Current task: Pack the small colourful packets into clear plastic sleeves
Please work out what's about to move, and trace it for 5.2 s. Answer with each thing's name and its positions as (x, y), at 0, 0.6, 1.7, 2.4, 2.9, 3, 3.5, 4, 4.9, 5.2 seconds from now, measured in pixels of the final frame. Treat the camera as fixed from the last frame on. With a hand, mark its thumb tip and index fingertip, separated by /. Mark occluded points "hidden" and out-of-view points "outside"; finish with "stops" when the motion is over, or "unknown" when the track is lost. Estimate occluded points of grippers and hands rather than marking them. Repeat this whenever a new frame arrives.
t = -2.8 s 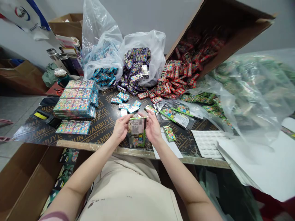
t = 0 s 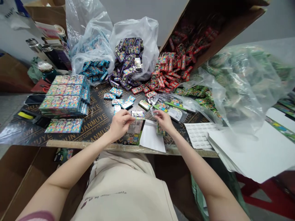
clear sleeve with printed card: (133, 131) (131, 133) (112, 129) (121, 128) (119, 129) (118, 129) (117, 129) (67, 125) (67, 120) (67, 120)
green packet: (160, 130) (160, 130) (160, 130) (160, 130) (160, 130) (160, 130) (160, 130) (160, 130) (161, 125) (155, 123)
left hand: (133, 118)/(135, 121) (135, 121)/(131, 122) (122, 139)/(131, 129) (122, 116)/(123, 113) (120, 119)/(119, 118) (121, 120)/(119, 118) (122, 120)/(117, 112) (76, 130)/(82, 123) (117, 129)/(118, 123) (147, 144)/(148, 134)
right hand: (155, 116)/(152, 112) (134, 117)/(124, 101) (153, 122)/(154, 121) (155, 120)/(154, 122) (118, 115)/(123, 115) (117, 116)/(121, 116) (116, 116)/(121, 113) (149, 114)/(151, 111) (158, 129)/(163, 119) (157, 124)/(159, 116)

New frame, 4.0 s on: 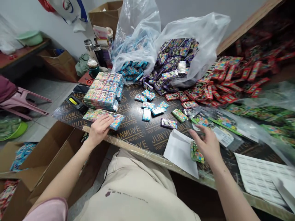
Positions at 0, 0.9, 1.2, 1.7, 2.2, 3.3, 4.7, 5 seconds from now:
clear sleeve with printed card: (217, 130) (217, 130) (217, 130) (216, 128) (164, 133) (157, 134) (163, 137) (162, 137)
green packet: (197, 153) (201, 147) (191, 141) (198, 145) stops
left hand: (111, 125)/(116, 119) (147, 135)/(148, 128) (177, 162)/(181, 151) (187, 152)/(188, 142) (168, 129)/(173, 128) (155, 123)/(147, 130) (164, 123)/(163, 123) (163, 133)/(163, 131)
right hand: (191, 130)/(192, 126) (197, 150)/(207, 139) (195, 143)/(201, 135) (224, 136)/(220, 130) (179, 124)/(180, 116) (159, 137)/(154, 127) (174, 125)/(171, 125) (172, 133)/(170, 129)

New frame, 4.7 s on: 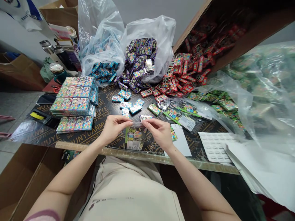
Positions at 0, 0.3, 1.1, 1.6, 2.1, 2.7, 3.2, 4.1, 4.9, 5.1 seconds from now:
clear sleeve with printed card: (135, 136) (134, 137) (120, 134) (116, 132) (117, 136) (121, 132) (119, 134) (114, 129) (118, 130) (115, 130)
blue packet: (136, 109) (136, 109) (130, 121) (141, 132) (141, 134) (140, 134) hidden hidden hidden hidden
purple packet: (146, 118) (146, 118) (146, 118) (146, 118) (146, 118) (146, 118) (144, 118) (135, 131) hidden hidden
left hand: (134, 123)/(133, 122) (135, 133)/(134, 130) (119, 125)/(118, 123) (125, 145)/(130, 127) (125, 148)/(133, 129) (127, 141)/(133, 120) (127, 142)/(136, 130) (125, 136)/(130, 115) (128, 139)/(134, 128) (125, 137)/(130, 127)
right hand: (143, 122)/(141, 123) (143, 131)/(141, 127) (133, 115)/(133, 108) (138, 140)/(141, 123) (138, 140)/(139, 127) (139, 142)/(138, 127) (142, 123)/(142, 113) (139, 136)/(134, 120) (143, 94)/(143, 90) (149, 93)/(148, 92)

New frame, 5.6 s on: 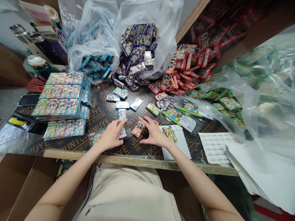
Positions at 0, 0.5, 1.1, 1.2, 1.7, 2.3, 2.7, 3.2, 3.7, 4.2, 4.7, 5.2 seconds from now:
clear sleeve with printed card: (108, 136) (112, 136) (112, 137) (112, 136) (108, 136) (125, 123) (135, 140) (138, 144) (139, 146) (141, 147) (141, 147) (138, 150)
white sticker sheet: (176, 144) (176, 144) (176, 144) (176, 144) (176, 144) (176, 144) (176, 144) (176, 144) (176, 144) (173, 142) (175, 143) (177, 150)
red packet: (138, 128) (134, 136) hidden hidden hidden hidden hidden hidden hidden hidden hidden hidden
green packet: (153, 109) (153, 109) (149, 109) (146, 111) (139, 126) (129, 119) hidden hidden hidden hidden hidden hidden
left hand: (120, 138)/(126, 120) (124, 143)/(128, 119) (124, 141)/(132, 121) (123, 140)/(130, 121) (120, 139)/(126, 118) (131, 132)/(123, 107) (129, 121)/(129, 120) (136, 125)/(132, 123) (139, 133)/(136, 134) (137, 131)/(144, 131) (138, 131)/(145, 132) (137, 133)/(139, 134)
right hand: (139, 139)/(140, 119) (138, 143)/(130, 124) (150, 113)/(151, 104) (148, 114)/(146, 108) (140, 134)/(139, 116) (135, 128)/(144, 112) (143, 118)/(148, 111) (149, 124)/(147, 125) (148, 132)/(145, 130) (175, 125)/(175, 125) (181, 124)/(181, 126) (139, 129)/(139, 117)

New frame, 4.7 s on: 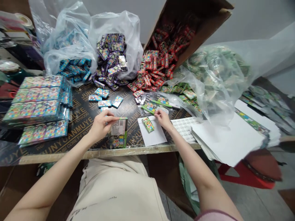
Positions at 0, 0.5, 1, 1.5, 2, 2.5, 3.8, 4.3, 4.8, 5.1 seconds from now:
clear sleeve with printed card: (118, 133) (114, 134) (115, 132) (97, 131) (111, 125) (113, 130) (111, 134) (69, 134) (36, 134) (38, 133)
green packet: (148, 125) (148, 125) (148, 125) (148, 125) (148, 125) (148, 125) (148, 125) (146, 126) (164, 124) (164, 125)
left hand: (116, 120)/(121, 120) (115, 121)/(116, 122) (111, 119)/(114, 117) (105, 141)/(113, 131) (107, 118)/(110, 111) (112, 119)/(114, 117) (117, 121)/(113, 120) unknown
right hand: (155, 114)/(155, 115) (114, 115)/(114, 106) (130, 109)/(129, 105) (155, 118)/(153, 116) (156, 117)/(154, 116) (158, 118)/(156, 119) (112, 119)/(118, 118) (138, 116)/(142, 108) (162, 126)/(166, 119) (152, 117)/(149, 115)

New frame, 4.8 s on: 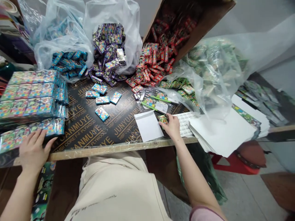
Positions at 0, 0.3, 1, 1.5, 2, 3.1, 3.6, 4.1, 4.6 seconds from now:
clear sleeve with printed card: (155, 104) (155, 104) (155, 104) (155, 104) (155, 104) (155, 104) (150, 96) (102, 125) (101, 134)
white sticker sheet: (149, 126) (149, 125) (128, 115) (126, 114) (130, 129) (146, 129) stops
green packet: (163, 119) (163, 120) (165, 122) (165, 122) (165, 122) (149, 123) stops
blue packet: (102, 114) (102, 114) (102, 114) (102, 114) (102, 114) (101, 113) (100, 106) (99, 108) (99, 108)
left hand: (55, 138)/(52, 129) (84, 131)/(81, 126) (122, 124)/(109, 109) (121, 127)/(118, 122) (122, 124)/(120, 125) (125, 114)/(123, 110) (116, 114)/(111, 103) (110, 124)/(120, 117) (104, 122)/(110, 124)
right hand: (161, 121)/(165, 114) (151, 112)/(148, 110) (143, 128)/(150, 113) (133, 129)/(133, 120) (139, 123)/(139, 125) (151, 118)/(156, 112) (150, 101)/(147, 95) (114, 114)/(117, 108) (113, 118)/(116, 102)

